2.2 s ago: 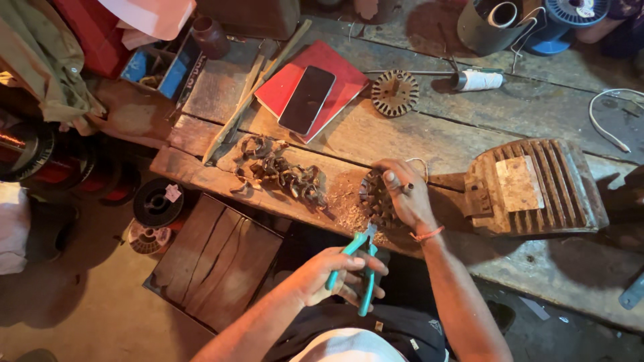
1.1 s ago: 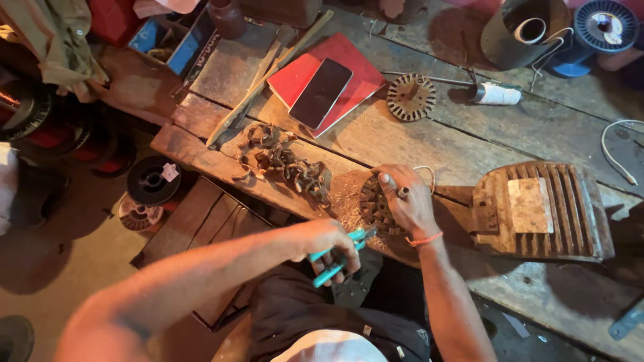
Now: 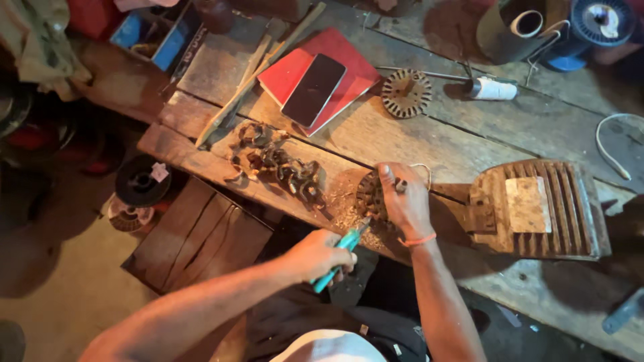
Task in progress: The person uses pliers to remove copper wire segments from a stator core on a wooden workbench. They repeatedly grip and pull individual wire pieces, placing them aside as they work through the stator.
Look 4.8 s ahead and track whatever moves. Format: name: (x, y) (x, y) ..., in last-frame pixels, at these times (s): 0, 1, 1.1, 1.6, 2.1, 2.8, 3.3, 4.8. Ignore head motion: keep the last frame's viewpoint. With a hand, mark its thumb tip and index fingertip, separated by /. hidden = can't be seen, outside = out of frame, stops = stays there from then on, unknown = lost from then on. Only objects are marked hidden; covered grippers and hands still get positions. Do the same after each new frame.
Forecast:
teal-handled pliers: (343, 249) (354, 254) (356, 256) (355, 249) (341, 240) (323, 233) (354, 260) (358, 263)
dark stator core with copper windings: (380, 197) (384, 201) (385, 200) (384, 203) (389, 201) (385, 202) (384, 204) (387, 210)
left hand: (356, 259)/(350, 265) (355, 252)/(370, 260) (348, 244)/(369, 261) (365, 260)/(359, 267) (355, 247)/(350, 255) (322, 241)/(340, 237) (343, 267)/(367, 268) (351, 251)/(362, 266)
right hand: (386, 169)/(384, 170) (390, 172)/(384, 169) (392, 173)/(385, 170) (391, 173)/(386, 172) (399, 168)/(389, 169) (393, 171)/(387, 169) (385, 179)/(384, 158) (387, 187)/(379, 176)

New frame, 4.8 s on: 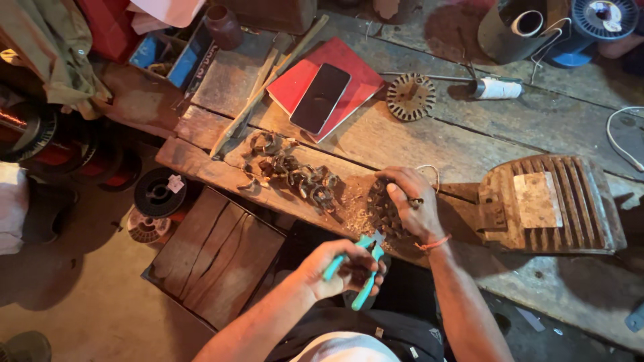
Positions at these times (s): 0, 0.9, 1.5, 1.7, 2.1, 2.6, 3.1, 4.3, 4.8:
teal-handled pliers: (364, 260) (372, 248) (365, 246) (363, 252) (367, 240) (305, 219) (255, 199) (339, 237) (336, 256)
dark stator core with copper windings: (390, 207) (391, 201) (390, 199) (390, 200) (390, 200) (389, 205) (384, 206) (421, 200) (423, 206)
left hand: (356, 249)/(368, 264) (371, 268)/(363, 258) (364, 263)/(359, 250) (373, 269)/(371, 265) (371, 253)/(378, 253) (308, 218)/(318, 219) (239, 181)/(260, 179) (350, 246)/(359, 232) (350, 274)/(355, 254)
right hand: (389, 185)/(381, 174) (398, 178)/(386, 172) (399, 178)/(388, 171) (398, 177)/(388, 171) (399, 179)/(390, 169) (400, 180)/(392, 173) (396, 183)/(387, 174) (477, 178)/(427, 162) (470, 180)/(419, 167)

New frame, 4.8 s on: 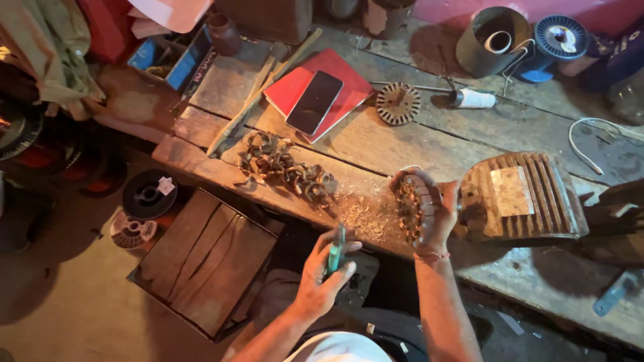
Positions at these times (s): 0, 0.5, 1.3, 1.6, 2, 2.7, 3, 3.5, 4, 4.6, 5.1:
teal-handled pliers: (336, 252) (373, 278) (374, 272) (376, 272) (375, 275) (381, 272) (382, 275) (368, 274) (369, 273) (370, 275) (361, 274)
dark stator core with copper windings: (416, 207) (411, 208) (410, 215) (411, 216) (413, 222) (416, 222) (417, 224) (412, 226) (411, 230) (406, 227) (404, 228)
left hand: (349, 269)/(355, 250) (374, 306)/(383, 298) (375, 279)/(371, 291) (379, 277)/(379, 285) (379, 274)/(392, 293) (390, 286)/(379, 297) (394, 287)/(387, 295) (376, 273)/(379, 290) (376, 292)/(367, 301) (377, 287)/(375, 294) (372, 279)/(371, 295)
right hand: (458, 183)/(412, 172) (432, 186)/(398, 177) (431, 188)/(393, 178) (427, 189)/(394, 178) (421, 197)/(395, 186) (427, 203)/(401, 188) (426, 203)/(400, 188) (422, 200)/(393, 191) (419, 197)/(390, 198) (418, 195)/(389, 193) (418, 195)/(383, 196)

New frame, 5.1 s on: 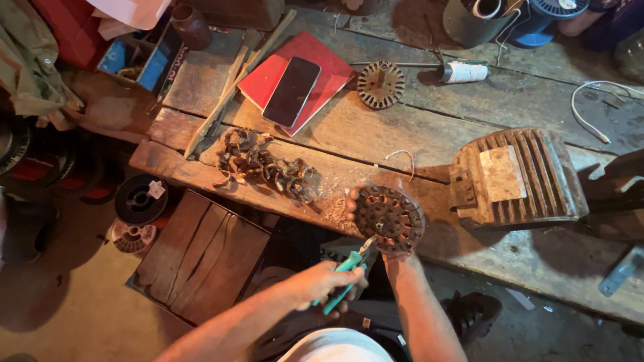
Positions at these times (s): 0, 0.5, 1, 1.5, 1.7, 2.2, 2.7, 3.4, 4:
teal-handled pliers: (348, 267) (363, 266) (346, 266) (347, 270) (345, 270) (360, 264) (353, 269) (360, 259) (359, 259)
left hand: (358, 272)/(360, 288) (371, 275)/(368, 276) (358, 271)/(354, 280) (361, 273)/(363, 292) (354, 266)/(354, 286) (370, 271)/(365, 271) (363, 272)/(360, 284) (370, 268)/(359, 266) (365, 275)/(354, 268)
right hand: (402, 181)/(363, 186) (407, 184)/(372, 184) (399, 182)/(356, 191) (399, 182)/(361, 190) (396, 182)/(357, 193) (405, 187)/(373, 182) (400, 183)/(361, 189) (403, 192)/(374, 181) (409, 189)/(379, 179)

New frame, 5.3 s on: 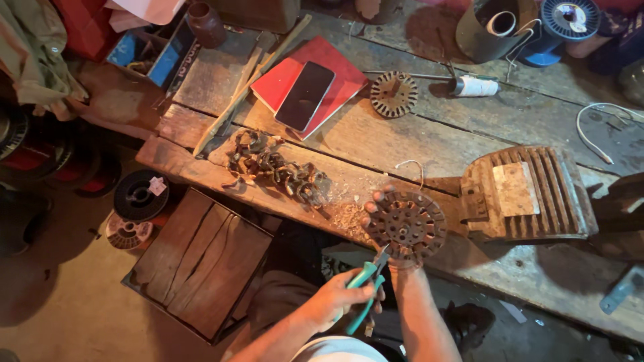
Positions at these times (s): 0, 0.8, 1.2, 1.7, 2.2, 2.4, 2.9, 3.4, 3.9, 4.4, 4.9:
teal-handled pliers: (367, 279) (368, 279) (361, 281) (355, 280) (359, 278) (364, 275) (363, 278) (361, 286) (349, 274) (354, 278) (338, 271)
dark stator core with copper windings: (409, 225) (403, 231) (400, 228) (399, 229) (399, 229) (404, 229) (402, 227) (401, 228) (390, 234) (390, 232) (382, 238)
left hand: (369, 289)/(375, 285) (380, 293)/(368, 304) (370, 287)/(368, 301) (365, 280)/(365, 305) (371, 284)/(367, 308) (374, 291)/(360, 302) (371, 291)/(371, 294) (369, 295)/(371, 304) (361, 273)/(356, 292) (365, 282)/(362, 300) (354, 273)/(337, 290)
right hand: (424, 205)/(386, 189) (412, 195)/(383, 195) (411, 201)/(377, 193) (404, 196)/(373, 197) (402, 197)/(374, 196) (412, 199)/(383, 194) (412, 200)/(382, 194) (412, 204)/(379, 194) (395, 195)/(359, 207) (394, 194)/(360, 204) (388, 197)/(351, 213)

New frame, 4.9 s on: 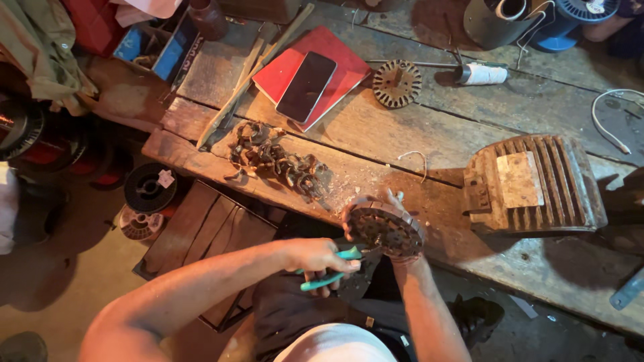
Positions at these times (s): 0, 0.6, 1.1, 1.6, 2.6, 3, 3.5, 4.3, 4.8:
teal-handled pliers: (341, 263) (355, 263) (369, 267) (373, 270) (365, 266) (371, 268) (371, 266) (363, 264) (361, 266)
dark stator core with copper windings: (384, 229) (399, 219) (402, 216) (404, 216) (403, 217) (406, 221) (405, 221) (400, 217) (397, 219)
left hand: (357, 265)/(341, 281) (363, 263)/(360, 279) (373, 268)/(382, 277) (378, 272)/(387, 282) (375, 280)/(369, 292) (385, 278)/(380, 286) (382, 279)/(378, 288) (373, 269)/(374, 284) (370, 268)/(375, 287)
right hand: (390, 188)/(352, 205) (409, 186)/(370, 189) (414, 185)/(379, 184) (415, 193)/(380, 184) (414, 196)/(381, 185) (417, 191)/(389, 185) (419, 190)/(389, 183) (412, 192)/(373, 185) (406, 192)/(371, 187)

